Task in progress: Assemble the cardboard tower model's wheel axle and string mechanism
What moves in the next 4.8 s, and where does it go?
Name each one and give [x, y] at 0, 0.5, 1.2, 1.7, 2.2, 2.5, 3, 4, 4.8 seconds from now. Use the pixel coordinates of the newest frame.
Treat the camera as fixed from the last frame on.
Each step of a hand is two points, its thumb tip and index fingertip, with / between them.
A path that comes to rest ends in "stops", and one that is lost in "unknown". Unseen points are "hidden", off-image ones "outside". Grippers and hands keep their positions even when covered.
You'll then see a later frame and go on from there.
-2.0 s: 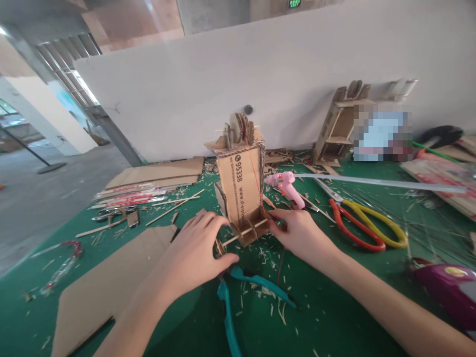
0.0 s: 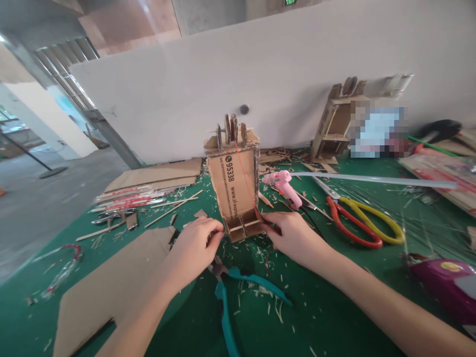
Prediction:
left hand: [219, 230]/[224, 238] [222, 227]/[227, 233] [216, 231]/[220, 234] [219, 231]/[223, 232] [225, 230]/[228, 224] [223, 229]/[227, 223] [229, 239]/[230, 218] [224, 244]/[225, 223] [226, 233]/[228, 227]
right hand: [265, 224]/[262, 231] [266, 223]/[265, 234] [266, 224]/[261, 226] [263, 221]/[261, 219] [264, 220]/[261, 224] [269, 217]/[266, 226] [269, 211]/[268, 218] [263, 219]/[259, 213] [261, 219]/[259, 216]

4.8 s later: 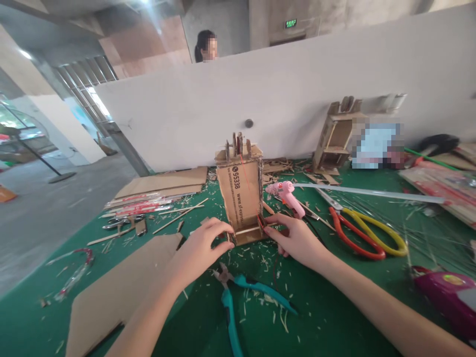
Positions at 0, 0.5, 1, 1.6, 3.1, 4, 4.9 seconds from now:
wooden axle with cardboard discs: [243, 231] [243, 229] [244, 230] [246, 232] [244, 238] [245, 237] [258, 226]
left hand: [232, 241]/[234, 235] [233, 244]/[236, 225] [234, 243]/[239, 233] [240, 247]/[244, 235] [245, 250]/[248, 237] [250, 250]/[246, 224] [217, 224]/[219, 220]
right hand: [265, 228]/[263, 225] [266, 229]/[263, 215] [266, 232]/[257, 218] [261, 236]/[250, 218] [254, 241]/[242, 225] [257, 240]/[244, 223] [289, 205]/[308, 209]

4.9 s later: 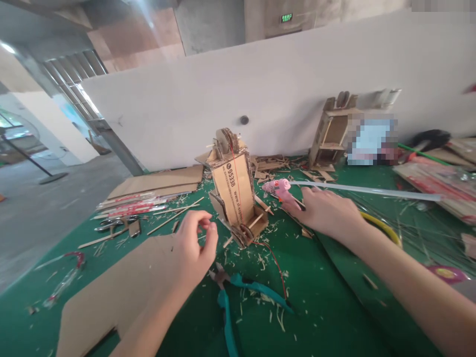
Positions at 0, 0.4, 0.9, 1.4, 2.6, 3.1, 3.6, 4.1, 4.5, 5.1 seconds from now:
cardboard tower model printed 95338: [234, 188] [235, 186] [234, 183] [232, 181] [232, 186] [226, 186] [214, 189] [204, 187] stops
pink hot glue gun: [281, 190] [285, 186] [302, 184] hidden [283, 276] [274, 281] [274, 285] [277, 287] [279, 289] [280, 290]
left hand: [212, 224]/[214, 219] [234, 230]/[250, 218] [255, 223]/[263, 217] [246, 208]/[265, 195] [221, 212]/[206, 194] [229, 215]/[208, 194] [229, 225]/[202, 208] [223, 221]/[200, 207] [218, 218]/[202, 207] [222, 221]/[201, 206]
right hand: [286, 203]/[304, 206] [287, 199]/[289, 196] [298, 200]/[298, 198] unknown

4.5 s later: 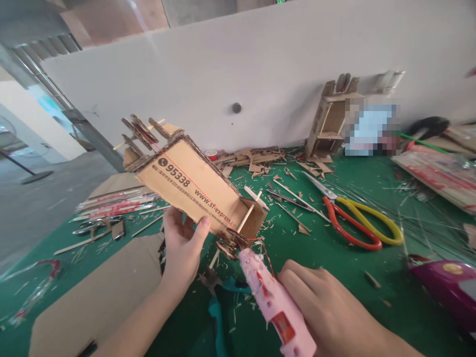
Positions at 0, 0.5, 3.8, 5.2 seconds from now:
cardboard tower model printed 95338: [190, 185] [191, 182] hidden [207, 185]
pink hot glue gun: [275, 301] [276, 302] [274, 299] [271, 289]
right hand: [276, 299]/[287, 308] [278, 298]/[287, 308] [284, 302]/[289, 316] [281, 297]/[279, 301]

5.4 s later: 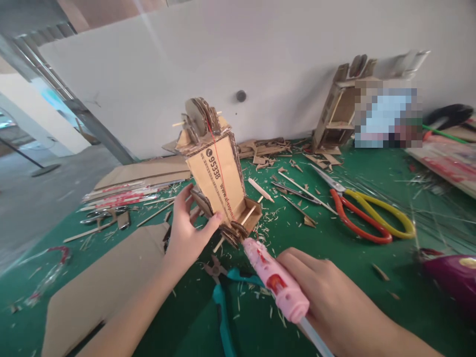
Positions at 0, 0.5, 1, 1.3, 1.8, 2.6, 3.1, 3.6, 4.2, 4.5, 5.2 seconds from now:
left hand: [220, 213]/[197, 187] [218, 247]/[222, 246] [217, 248]/[219, 250] [218, 248]/[219, 251] [220, 250]/[220, 256] [223, 252]/[219, 261] [223, 252]/[217, 263] [226, 256]/[222, 268] [226, 255]/[223, 261] [222, 252]/[219, 259] [219, 249]/[215, 256]

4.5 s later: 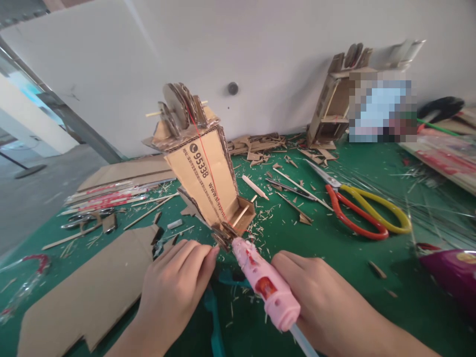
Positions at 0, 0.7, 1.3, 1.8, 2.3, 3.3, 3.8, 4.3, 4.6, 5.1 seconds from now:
wooden axle with cardboard discs: [227, 232] [228, 231] [227, 233] [220, 232] [205, 228] [220, 221] [224, 221] [226, 219] [228, 221] [229, 224]
pink hot glue gun: [265, 282] [266, 281] [266, 279] [286, 281] [308, 212] [294, 205] stops
left hand: [213, 254]/[210, 263] [211, 252]/[207, 259] [217, 259]/[213, 266] [207, 250]/[202, 259] [189, 240]/[190, 244] [220, 234]/[215, 214] [214, 232]/[212, 217] [214, 231]/[214, 215] [214, 232]/[213, 217] [211, 232]/[211, 218]
right hand: [283, 288]/[285, 298] [284, 287]/[287, 297] [276, 288]/[282, 296] [285, 281]/[280, 280] [296, 222]/[292, 225] [287, 212]/[292, 223] [285, 213]/[287, 218] [285, 214]/[278, 205] [284, 213]/[275, 198] [285, 213]/[276, 198]

